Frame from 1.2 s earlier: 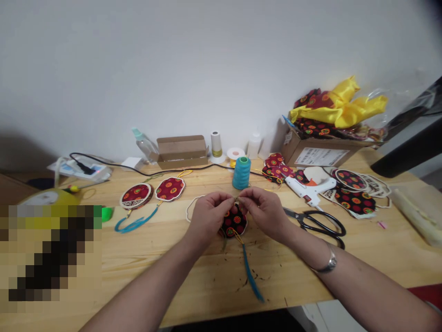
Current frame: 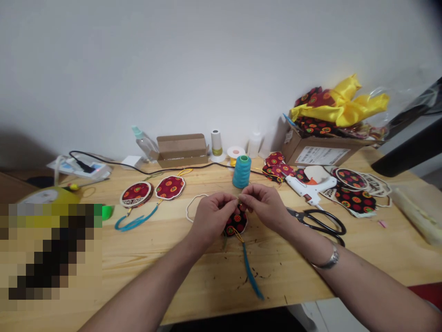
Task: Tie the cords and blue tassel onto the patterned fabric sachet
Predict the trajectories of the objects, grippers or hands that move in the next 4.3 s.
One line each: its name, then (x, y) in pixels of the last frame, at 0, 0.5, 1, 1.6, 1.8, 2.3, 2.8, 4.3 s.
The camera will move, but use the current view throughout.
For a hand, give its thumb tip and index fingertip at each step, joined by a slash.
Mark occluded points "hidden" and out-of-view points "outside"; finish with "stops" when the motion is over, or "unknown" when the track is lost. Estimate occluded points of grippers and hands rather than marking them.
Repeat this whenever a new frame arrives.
right hand: (239, 196)/(242, 201) (240, 192)/(245, 198) (242, 187)/(245, 197) (239, 195)/(235, 195) (239, 198)/(238, 200) (241, 196)/(240, 198) (241, 195)/(242, 198) (246, 183)/(243, 193)

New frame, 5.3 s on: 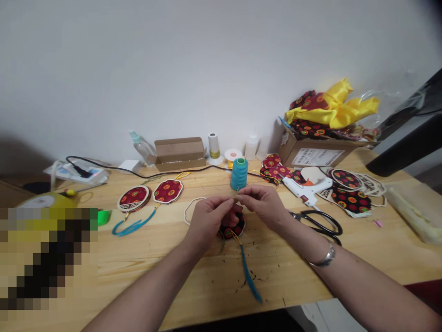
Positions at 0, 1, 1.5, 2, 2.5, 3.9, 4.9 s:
thin olive-gold cord: (235, 199) (236, 200) (237, 196) (258, 193) (273, 266) (242, 243) (230, 219)
left hand: (237, 200)/(240, 202) (239, 202)/(242, 204) (234, 198)/(239, 204) (255, 234)/(258, 242) (235, 208)/(229, 194) (239, 200)/(249, 198) (235, 205)/(242, 207)
right hand: (236, 197)/(237, 199) (236, 198)/(238, 200) (243, 190)/(243, 194) (263, 171)/(260, 178) (269, 263)/(265, 262) (243, 227)/(243, 226) (231, 199)/(230, 204)

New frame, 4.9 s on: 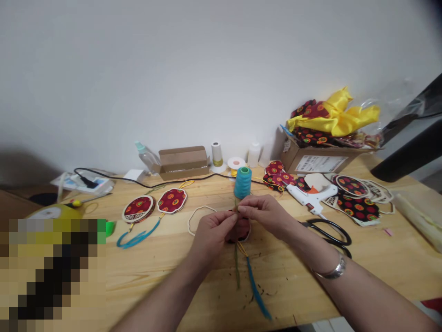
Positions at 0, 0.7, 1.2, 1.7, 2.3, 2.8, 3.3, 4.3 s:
thin olive-gold cord: (236, 231) (237, 232) (238, 230) (237, 229) (243, 219) (252, 206) (239, 209) (240, 211)
left hand: (242, 215)/(248, 217) (242, 214)/(247, 217) (240, 215)/(245, 217) (237, 212)/(240, 210) (249, 226)/(254, 234) (245, 285)/(258, 303) (243, 219)/(242, 202) (241, 215)/(245, 220)
right hand: (237, 209)/(236, 214) (238, 210)/(237, 212) (238, 211)/(238, 211) (238, 208)/(239, 209) (245, 201)/(246, 208) (251, 195)/(249, 200) (239, 210)/(241, 214) (239, 207)/(241, 213)

